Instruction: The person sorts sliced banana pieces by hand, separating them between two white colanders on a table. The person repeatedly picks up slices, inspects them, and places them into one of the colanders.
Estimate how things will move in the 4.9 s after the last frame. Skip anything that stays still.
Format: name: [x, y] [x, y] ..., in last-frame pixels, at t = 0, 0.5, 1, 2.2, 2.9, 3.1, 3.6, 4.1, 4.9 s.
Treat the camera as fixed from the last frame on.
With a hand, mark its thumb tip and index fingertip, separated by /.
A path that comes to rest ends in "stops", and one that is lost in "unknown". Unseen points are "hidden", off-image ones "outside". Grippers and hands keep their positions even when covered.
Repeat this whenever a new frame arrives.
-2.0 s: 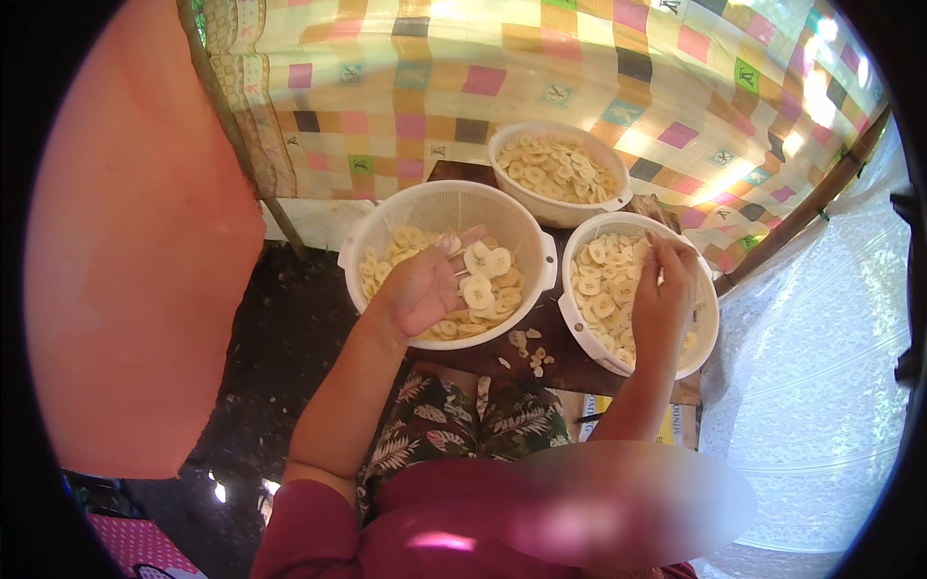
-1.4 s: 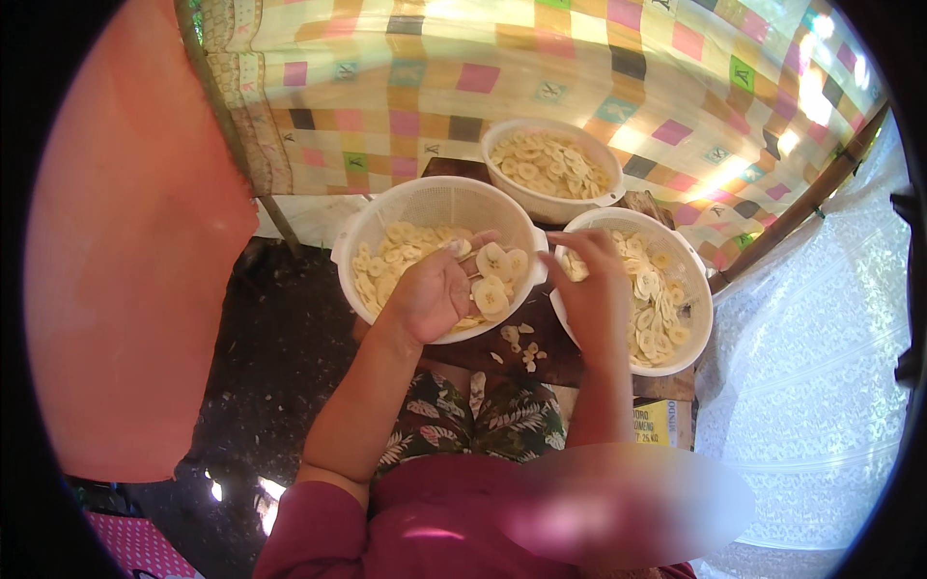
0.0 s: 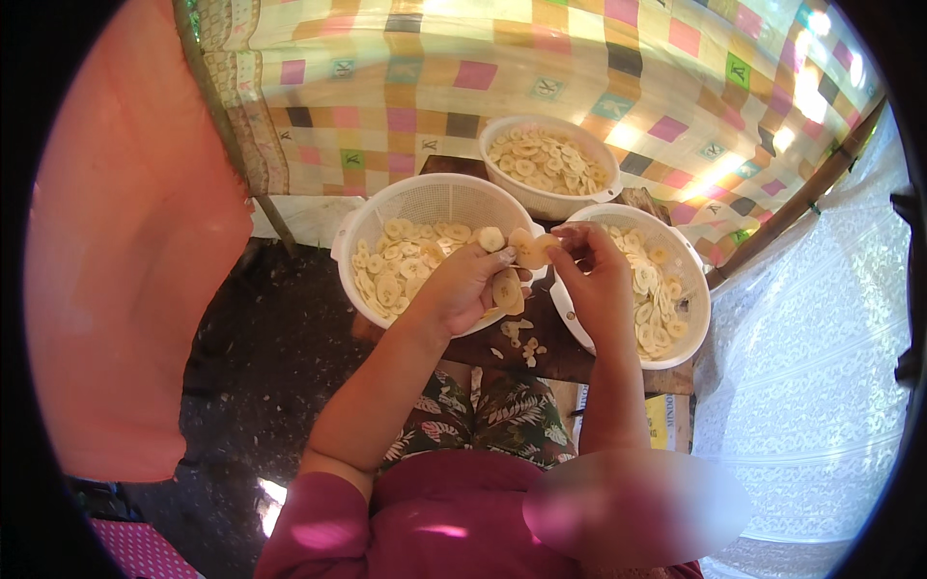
bunch of banana slices: [516, 263] [526, 253] [521, 274] [508, 269] [564, 266] [554, 253] [555, 249] [576, 238] [581, 231]
left hand: [506, 246]/[522, 241] [528, 237]/[540, 235] [538, 242]/[546, 228] [519, 232]/[551, 228] [576, 230]/[593, 230] [553, 218]/[569, 217] [545, 230]/[560, 200] [571, 236]/[564, 193] [576, 216]/[573, 188]
right hand: [551, 249]/[555, 235] [603, 242]/[608, 222] [618, 233]/[625, 225] [599, 214]/[599, 210] [627, 220]/[628, 218] [650, 231]/[656, 225] [571, 245]/[568, 231] [608, 240]/[610, 222] [619, 247]/[620, 230]

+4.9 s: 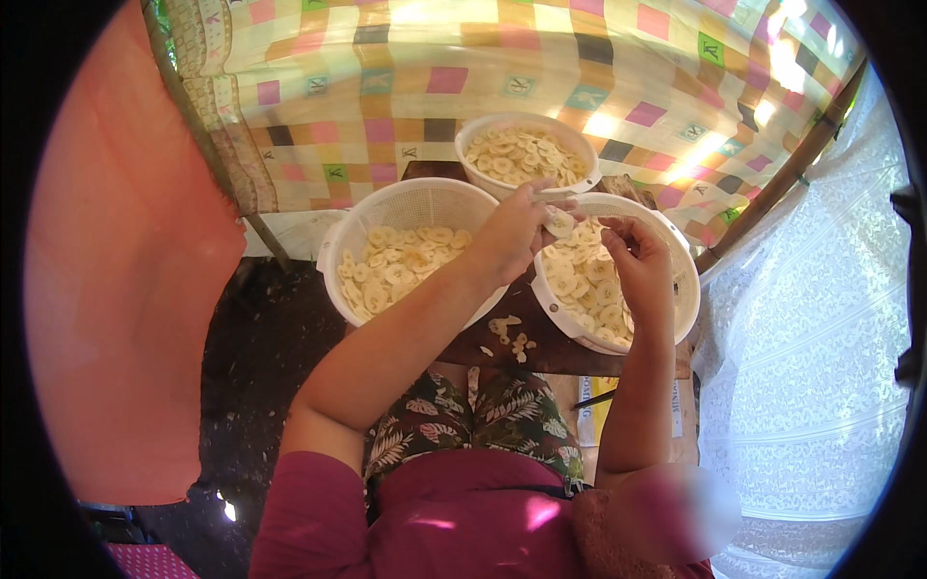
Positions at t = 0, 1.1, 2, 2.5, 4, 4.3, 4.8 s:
bunch of banana slices: hidden hidden [435, 298] [440, 272] [546, 227] [544, 243] [544, 246]
left hand: [552, 209]/[549, 181] [537, 223]/[543, 188] [419, 306]/[433, 292] [426, 275]/[428, 264] [546, 248]/[545, 211] [544, 257]/[547, 221] [538, 255]/[541, 217]
right hand: [598, 236]/[599, 219] [619, 235]/[616, 221] [618, 249]/[615, 238] [563, 253]/[558, 243] [537, 238]/[552, 211] [548, 239]/[556, 214] [603, 235]/[600, 228]

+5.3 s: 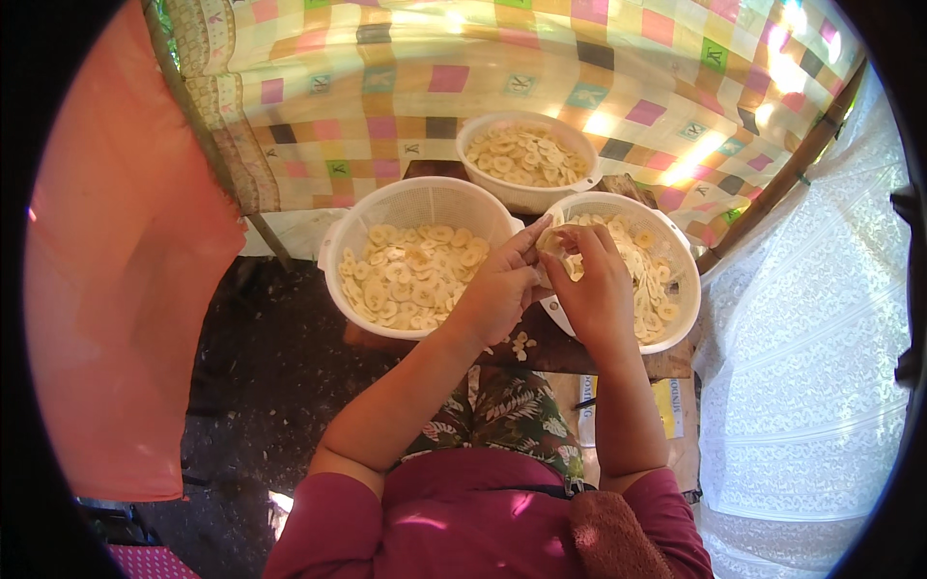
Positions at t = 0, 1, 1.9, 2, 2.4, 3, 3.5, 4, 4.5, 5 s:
bunch of banana slices: [552, 245] [522, 233] [540, 256] [541, 255] [540, 243] [546, 233] [548, 223] [559, 231] [559, 241] [542, 231]
left hand: [544, 266]/[551, 222] [522, 248]/[517, 202] [527, 253]/[547, 223] [527, 254]/[545, 222] [525, 254]/[537, 208] [528, 251]/[537, 197] [541, 253]/[543, 198] [547, 258]/[558, 207] [552, 246]/[564, 226] [536, 257]/[537, 214]
right hand: [551, 254]/[562, 238] [536, 231]/[540, 215] [595, 208]/[598, 198] [620, 209]/[633, 195] [614, 234]/[620, 223] [568, 254]/[569, 236] [658, 209]/[659, 204] [576, 259]/[575, 243] [578, 255]/[580, 237] [609, 211]/[607, 203]

